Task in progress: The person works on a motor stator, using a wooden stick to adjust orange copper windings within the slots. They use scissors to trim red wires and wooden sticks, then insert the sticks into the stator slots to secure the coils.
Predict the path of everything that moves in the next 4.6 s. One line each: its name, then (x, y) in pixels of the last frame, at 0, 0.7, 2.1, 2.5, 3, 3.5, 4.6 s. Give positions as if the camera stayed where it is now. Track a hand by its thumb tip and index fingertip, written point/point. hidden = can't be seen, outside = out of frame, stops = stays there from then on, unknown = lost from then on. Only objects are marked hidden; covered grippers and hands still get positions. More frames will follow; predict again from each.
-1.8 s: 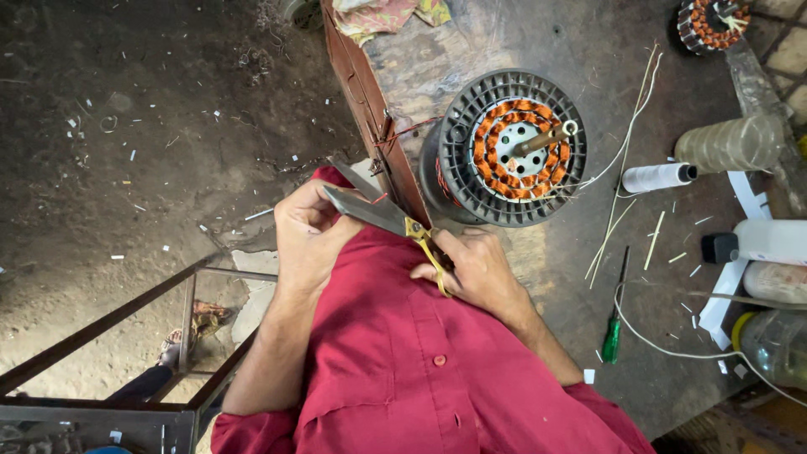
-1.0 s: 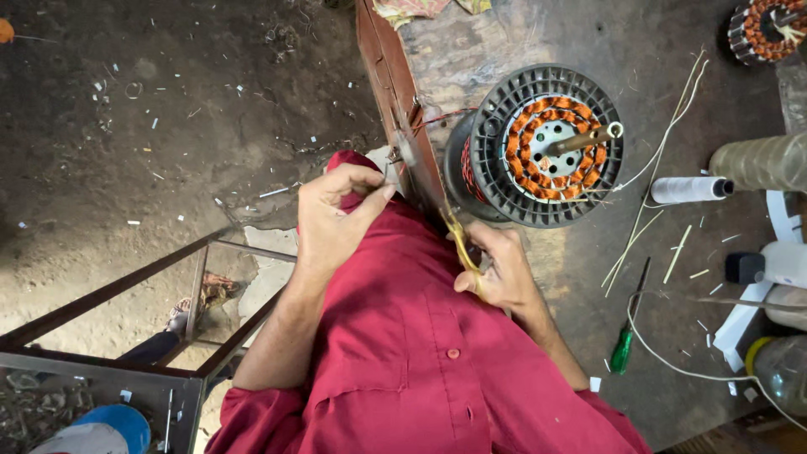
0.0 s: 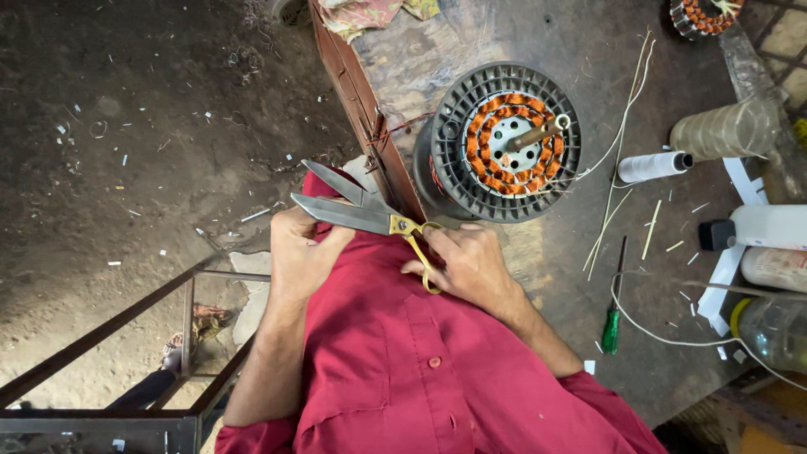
brass-handled scissors: (396, 224) (381, 189) (441, 237) (418, 230) (415, 231) (411, 230) (409, 224)
red and black lead wires: (337, 200) (333, 190) (365, 174) (380, 186) (381, 189) (380, 191) (374, 183)
left hand: (348, 223)/(354, 209) (320, 205)/(320, 203) (360, 189)/(365, 182) (373, 197)/(373, 199) (368, 199)/(366, 201) (369, 204)/(359, 194) (360, 210)/(351, 202)
right hand: (405, 273)/(426, 234) (399, 236)/(389, 242) (445, 290)/(447, 256) (430, 287)/(438, 260) (431, 300)/(435, 259) (425, 296)/(431, 259) (413, 293)/(426, 237)

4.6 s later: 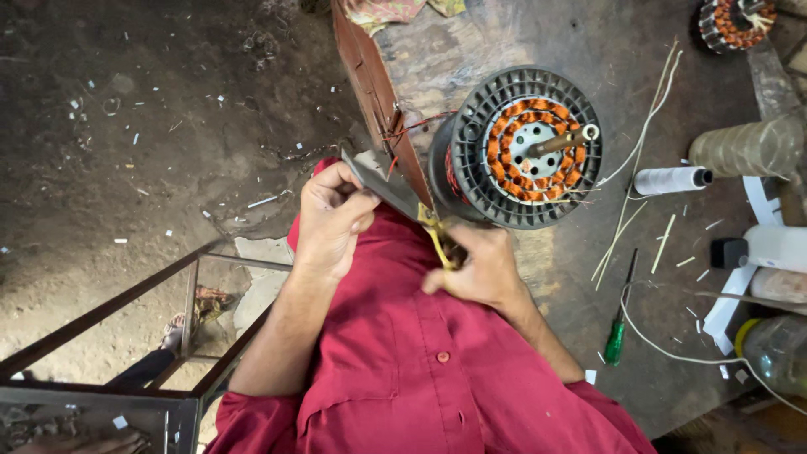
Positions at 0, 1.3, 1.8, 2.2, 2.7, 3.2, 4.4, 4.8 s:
brass-handled scissors: (422, 214) (426, 224) (452, 235) (617, 236) (592, 196) (584, 190) stops
red and black lead wires: (390, 170) hidden (404, 203) (437, 197) (453, 216) (448, 266) (436, 236) (439, 270)
left hand: (374, 197)/(365, 188) (385, 220)/(390, 207) (386, 214)/(389, 202) (392, 222)/(406, 207) (415, 235)/(424, 225) (427, 268)/(433, 261) (430, 232)/(430, 225) (405, 258)/(405, 254)
right hand: (421, 285)/(437, 230) (424, 269)/(452, 234) (457, 322)/(476, 240) (615, 305)/(583, 243) (567, 225)/(584, 216) (457, 275)/(467, 265) (440, 251)/(437, 243) (482, 285)/(469, 294)

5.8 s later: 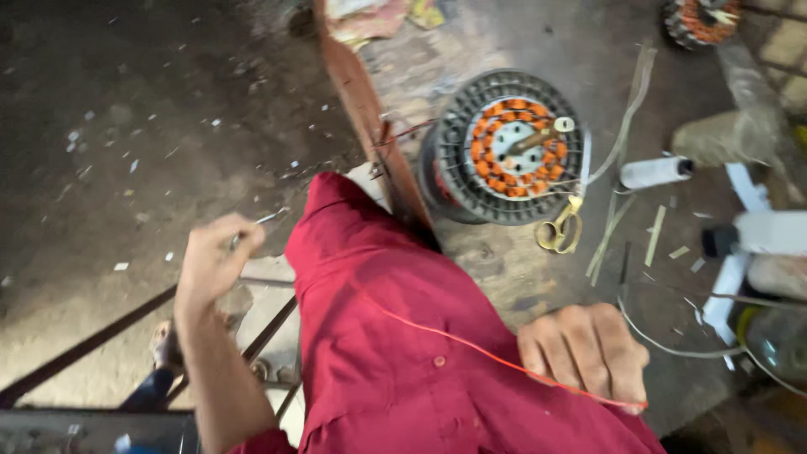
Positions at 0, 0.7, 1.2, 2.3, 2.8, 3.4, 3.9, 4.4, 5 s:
red and black lead wires: (473, 346) (422, 246) (423, 255) (425, 266) (439, 263) (327, 278) (303, 267) (381, 187) (419, 226)
grey plastic wire spool: (502, 150) (502, 150) (502, 150) (502, 150) (502, 150) (502, 150) (502, 150) (500, 110) (505, 124)
left hand: (260, 233)/(260, 230) (411, 249)/(412, 246) (418, 263)/(416, 255) (417, 272)/(414, 264) (421, 266)/(417, 259) (187, 281)/(176, 276) (78, 304)/(80, 294) (343, 217)/(344, 221) (404, 219)/(402, 221)
right hand: (625, 386)/(634, 406) (433, 243)/(436, 222) (430, 251)/(431, 246) (430, 268)/(433, 260) (430, 271)/(425, 249) (400, 283)/(397, 282) (424, 256)/(419, 257) (433, 182)/(432, 182) (412, 234)/(413, 228)

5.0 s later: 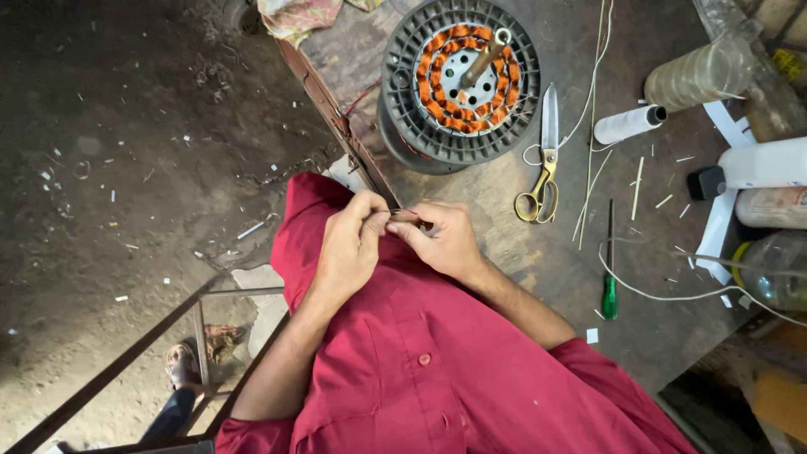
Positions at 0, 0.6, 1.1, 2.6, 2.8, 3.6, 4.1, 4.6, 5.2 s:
red and black lead wires: (401, 217) (408, 215) (416, 215) (412, 238) (413, 240) (412, 245) (412, 241) (412, 235) (410, 233)
left hand: (384, 211)/(382, 213) (394, 213)/(394, 215) (400, 217)/(400, 220) (398, 240)/(398, 235) (401, 242)/(401, 236) (398, 252)/(401, 245) (402, 250)/(404, 241) (409, 246)/(410, 223) (410, 233)/(405, 225)
right hand: (395, 226)/(395, 219) (413, 225)/(407, 220) (416, 225)/(415, 223) (416, 243)/(416, 236) (418, 244)/(417, 239) (418, 248)/(420, 248) (420, 245)/(420, 242) (428, 240)/(426, 237) (421, 235)/(420, 234)

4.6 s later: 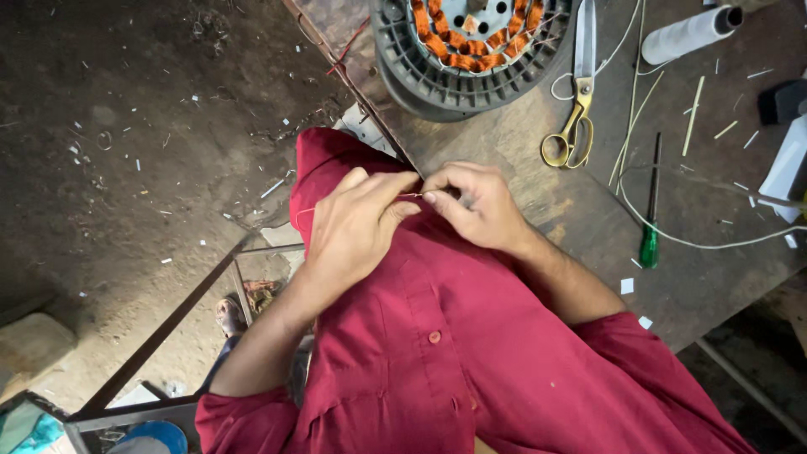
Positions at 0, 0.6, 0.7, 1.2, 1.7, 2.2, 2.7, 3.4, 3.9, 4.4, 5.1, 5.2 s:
red and black lead wires: (414, 194) (410, 194) (412, 194) (379, 139) (393, 208) (427, 209) (490, 147) (500, 157) (644, 214) (458, 54) (607, 27) (595, 32)
copper-wound motor stator with shaft: (477, 18) (477, 18) (477, 18) (477, 18) (477, 18) (477, 18) (477, 18) (477, 18) (477, 18) (496, 45) (474, 108) (469, 96)
left hand: (410, 209)/(408, 183) (408, 195)/(401, 187) (397, 198)/(404, 185) (345, 187)/(348, 179) (351, 235)/(390, 225) (399, 217)/(399, 205) (371, 190)/(375, 153) (424, 165)/(417, 130) (524, 253)/(543, 147) (441, 183)/(419, 120) (484, 243)/(382, 18) (482, 222)/(382, 13)
right hand: (433, 198)/(432, 194) (424, 193)/(423, 193) (419, 191)/(420, 196) (390, 145)/(378, 151) (395, 216)/(391, 206) (408, 214)/(412, 205) (489, 120)/(475, 116) (498, 132)/(487, 135) (661, 218)/(635, 209) (482, 55)/(476, 39) outside/(596, 10) outside

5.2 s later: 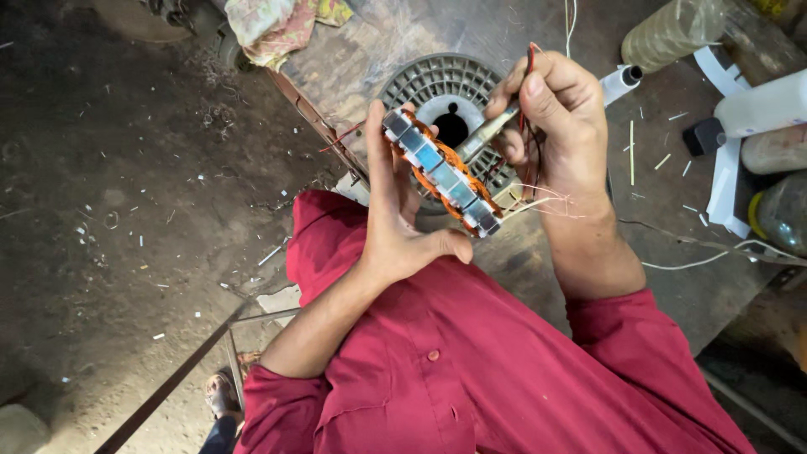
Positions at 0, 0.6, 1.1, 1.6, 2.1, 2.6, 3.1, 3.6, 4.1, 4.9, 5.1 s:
red and black lead wires: (526, 120) (505, 117) (506, 121) (520, 186) (480, 244) (529, 160) (541, 159) (533, 179) (529, 172) (538, 179) (521, 187)
copper-wound motor stator with shaft: (441, 173) (424, 175) (423, 176) (405, 180) (397, 183) (391, 201) (390, 220) (394, 213) (378, 217) (389, 210) (391, 206)
left hand: (467, 265)/(371, 118) (478, 258)/(354, 122) (477, 258)/(362, 124) (450, 269)/(353, 134) (457, 266)/(340, 143) (448, 290)/(353, 143) (440, 321)/(347, 160) (438, 311)/(366, 150) (431, 304)/(364, 153) (435, 308)/(377, 156) (439, 300)/(376, 155)
right hand: (534, 75)/(517, 96) (512, 80)/(494, 91) (514, 85)/(497, 104) (541, 147)/(523, 153) (487, 188)/(483, 185) (526, 166)/(520, 160) (550, 142)/(558, 136) (527, 178)/(538, 166) (552, 161)/(541, 158) (556, 174)/(546, 167) (562, 169)/(545, 167)

